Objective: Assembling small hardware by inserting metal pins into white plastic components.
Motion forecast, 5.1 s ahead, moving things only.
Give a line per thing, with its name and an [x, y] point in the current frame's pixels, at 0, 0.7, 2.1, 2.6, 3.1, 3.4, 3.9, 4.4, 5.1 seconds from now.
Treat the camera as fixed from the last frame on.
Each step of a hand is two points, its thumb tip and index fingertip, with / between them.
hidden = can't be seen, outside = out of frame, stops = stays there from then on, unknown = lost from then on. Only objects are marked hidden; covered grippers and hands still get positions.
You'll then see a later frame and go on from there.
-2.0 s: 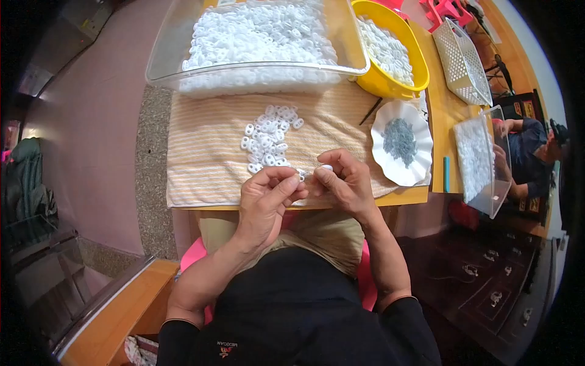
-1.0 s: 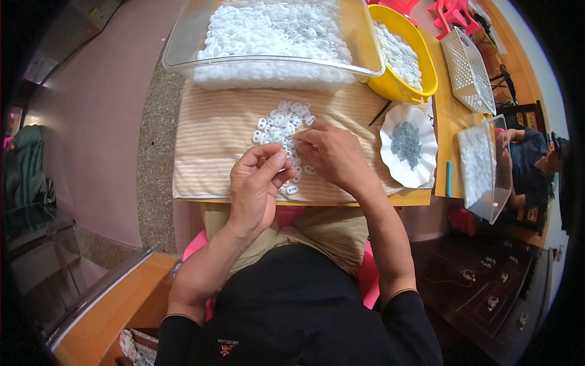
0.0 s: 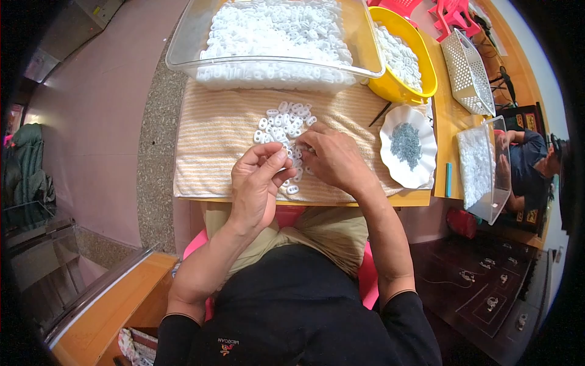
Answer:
white oval plastic component: hidden [320, 156] [319, 164] stops
right hand: [309, 152]/[305, 143] [319, 165]/[317, 147] [319, 175]/[316, 154] [318, 174]/[316, 154] [319, 175]/[316, 155] stops

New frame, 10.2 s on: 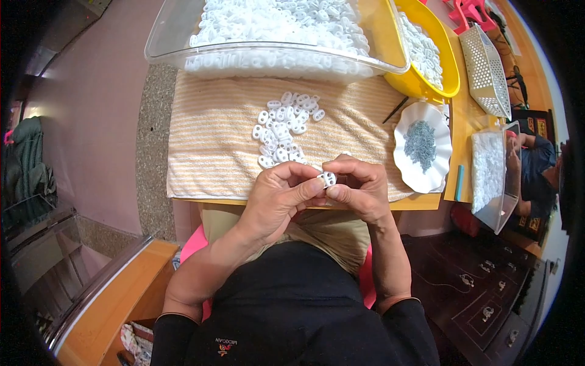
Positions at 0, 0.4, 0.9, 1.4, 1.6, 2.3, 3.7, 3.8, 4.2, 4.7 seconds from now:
white oval plastic component: [346, 154] [346, 154] [346, 154] [346, 154] [346, 154] [346, 154] [345, 157] [344, 160] [328, 183] [335, 194]
left hand: [315, 182]/[316, 174] [315, 182]/[318, 174] [316, 183]/[318, 176] [314, 185]/[316, 182] [314, 186]/[316, 185] [314, 188]/[310, 190] [321, 184]/[324, 177] [321, 184]/[324, 177] [322, 191]/[323, 173] [330, 198]/[333, 186]
right hand: [329, 192]/[325, 167] [327, 195]/[324, 168] [327, 196]/[323, 171] [323, 200]/[322, 176] [321, 202]/[321, 176] [319, 206]/[320, 179] [351, 162]/[350, 151] [348, 163]/[348, 154] [336, 190]/[331, 179] [342, 198]/[341, 192]

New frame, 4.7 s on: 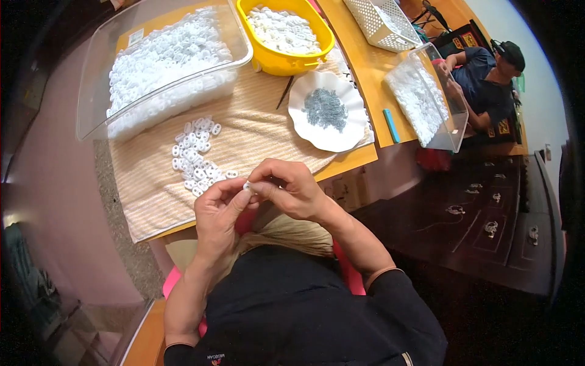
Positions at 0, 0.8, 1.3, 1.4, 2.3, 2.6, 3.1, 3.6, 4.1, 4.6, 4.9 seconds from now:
blue folding knife: [391, 125] [391, 125] [394, 128] [395, 129] [265, 182] [266, 181] [264, 183] [267, 180] [275, 182] [281, 181] [299, 159]
white oval plastic component: [248, 186] [242, 182] [242, 184] [243, 183] [247, 193] [248, 193] [247, 195] [234, 190] [236, 193] [243, 195] [230, 178]
left hand: [246, 191]/[247, 180] [238, 186]/[239, 175] [237, 187]/[238, 175] [238, 186]/[239, 175] [260, 199]/[253, 184] [260, 199]/[252, 183] [260, 203]/[255, 185] [250, 198]/[243, 180] [250, 200]/[244, 182] [257, 206]/[253, 186] [234, 184]/[235, 168]
right hand: [257, 187]/[254, 182] [391, 132]/[397, 124] [393, 136]/[395, 127] [397, 139]/[400, 129] [274, 199]/[267, 183] [275, 197]/[267, 182] [274, 198]/[268, 185] [277, 195]/[267, 171] [277, 197]/[267, 167] [273, 185]/[269, 180] [294, 166]/[292, 156]

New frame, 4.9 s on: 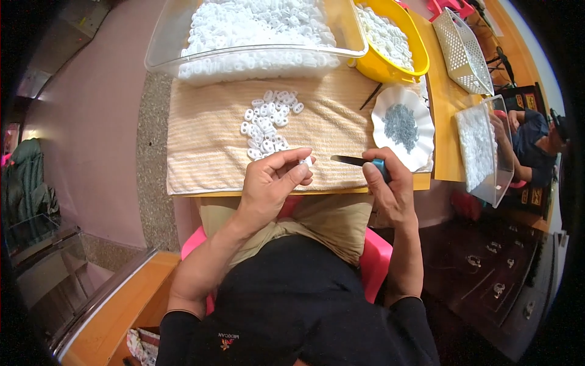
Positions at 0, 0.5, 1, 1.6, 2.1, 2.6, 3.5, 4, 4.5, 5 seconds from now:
blue folding knife: [373, 166] [367, 171] [367, 176] [349, 183] [348, 184] [346, 184] [322, 181] [339, 181] [357, 181] [354, 177]
left hand: [305, 168]/[308, 152] [306, 172]/[306, 155] [304, 169]/[304, 155] [304, 169]/[303, 158] [304, 170]/[303, 158] [304, 169]/[304, 159] [295, 165]/[297, 157] [291, 162]/[290, 155] [291, 164]/[292, 155] [297, 169]/[298, 159]
right hand: [365, 170]/[366, 160] [358, 172]/[363, 165] [357, 173]/[362, 173] [346, 169]/[343, 175] [344, 171]/[342, 177] [342, 174]/[339, 177] [324, 188]/[326, 182] [325, 198]/[332, 194] [337, 178]/[347, 178] [339, 168]/[342, 174]

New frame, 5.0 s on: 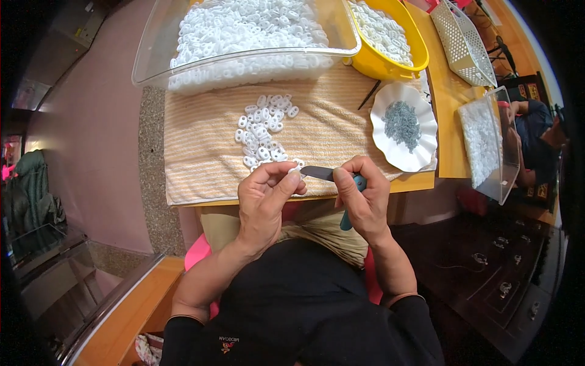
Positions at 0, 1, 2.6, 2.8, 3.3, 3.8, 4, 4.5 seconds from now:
blue folding knife: [353, 181] [354, 184] [334, 191] [320, 189] [361, 191] hidden hidden hidden
white oval plastic component: [296, 172] [300, 175] [296, 170] [296, 168] [287, 167] [306, 182] [317, 195] [319, 196]
left hand: [293, 176]/[294, 165] [296, 179]/[297, 171] [292, 176]/[295, 164] [291, 174]/[294, 163] [284, 169]/[286, 160] [302, 187]/[303, 176] [305, 201]/[313, 189] [316, 199]/[316, 190]
right hand: [337, 172]/[341, 179] [338, 178]/[342, 179] [325, 186]/[331, 185] [321, 190]/[326, 190] [349, 185]/[357, 186] [304, 230]/[312, 213] [287, 237]/[288, 230] [455, 128]/[456, 125]

